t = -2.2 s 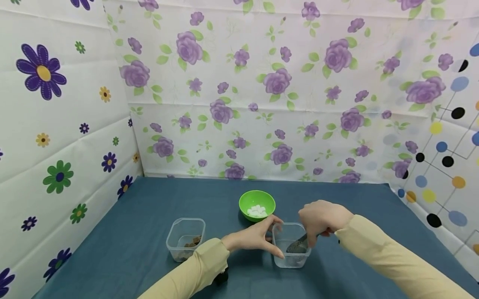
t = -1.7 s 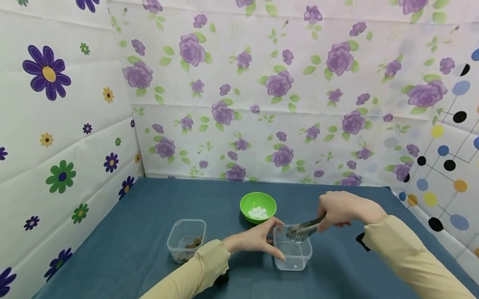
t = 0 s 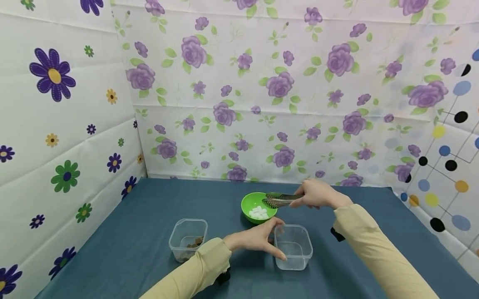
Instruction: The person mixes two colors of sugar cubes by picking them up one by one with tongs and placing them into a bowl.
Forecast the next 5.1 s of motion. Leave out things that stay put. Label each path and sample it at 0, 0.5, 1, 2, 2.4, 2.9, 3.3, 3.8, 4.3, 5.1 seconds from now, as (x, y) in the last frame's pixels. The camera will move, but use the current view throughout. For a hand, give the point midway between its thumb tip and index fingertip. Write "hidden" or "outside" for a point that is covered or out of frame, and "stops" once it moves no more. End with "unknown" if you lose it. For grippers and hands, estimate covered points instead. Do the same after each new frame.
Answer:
metal tongs: (284, 199) (284, 198) (276, 198) (227, 216) (214, 221) (201, 226) (196, 232) (193, 236) (192, 237) (198, 223)
left hand: (280, 234) (276, 229) (238, 220) (177, 223) (181, 227) stops
right hand: (287, 201) (288, 201) (280, 200) (237, 217) (221, 219) (209, 228) (204, 231) (199, 232) (200, 232) (208, 225)

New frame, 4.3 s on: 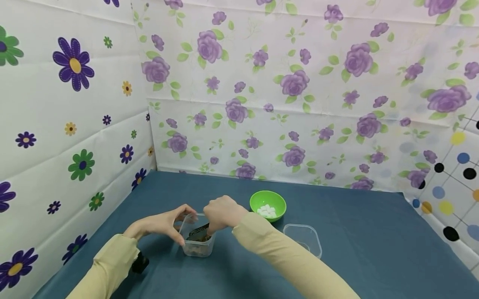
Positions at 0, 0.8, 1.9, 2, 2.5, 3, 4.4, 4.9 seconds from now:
metal tongs: (202, 232) (209, 219) (275, 202) (277, 204) (272, 203) (232, 210) (202, 233) (203, 232)
right hand: (210, 228) (218, 221) (280, 208) (282, 209) (279, 209) (239, 210) (209, 221) (210, 222)

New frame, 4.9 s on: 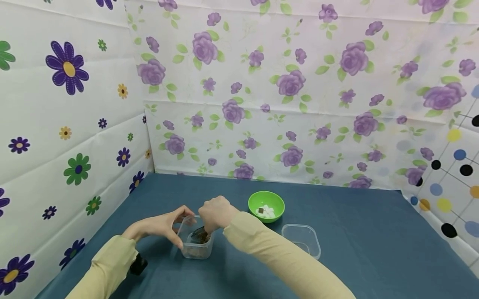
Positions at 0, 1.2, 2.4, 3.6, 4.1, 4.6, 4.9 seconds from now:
metal tongs: (201, 233) (203, 220) (264, 200) (225, 208) (208, 218) (202, 231) (201, 233)
brown sugar cube: hidden (201, 231) (259, 207) (264, 216) stops
right hand: (208, 224) (214, 220) (274, 201) (233, 208) (218, 218) (213, 227) (210, 229)

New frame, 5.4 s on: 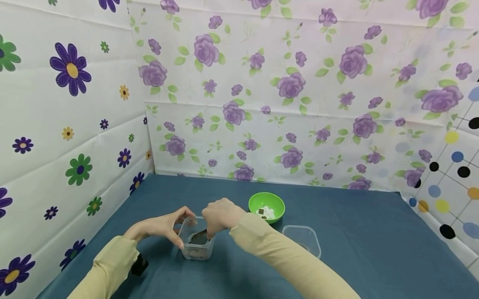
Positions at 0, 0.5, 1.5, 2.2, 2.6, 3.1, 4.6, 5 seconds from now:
metal tongs: (201, 236) (202, 232) (242, 204) (272, 205) (270, 203) (252, 203) (202, 231) (202, 232)
brown sugar cube: hidden hidden (225, 211) (244, 212) (256, 212) stops
right hand: (209, 231) (213, 228) (249, 209) (279, 210) (275, 208) (259, 210) (213, 231) (211, 232)

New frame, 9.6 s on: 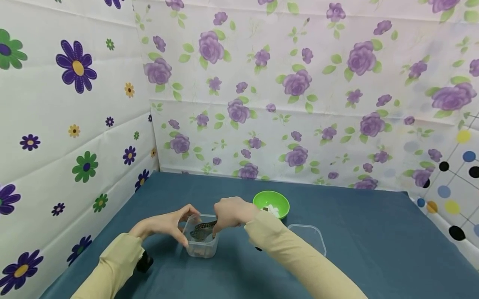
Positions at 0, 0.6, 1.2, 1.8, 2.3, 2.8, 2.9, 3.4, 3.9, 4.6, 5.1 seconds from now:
metal tongs: (206, 228) (220, 215) (259, 202) (283, 204) (273, 199) (223, 211) (217, 214) (206, 227) (201, 232) stops
right hand: (217, 229) (230, 218) (267, 211) (289, 211) (280, 207) (233, 210) (227, 213) (217, 226) (212, 228) stops

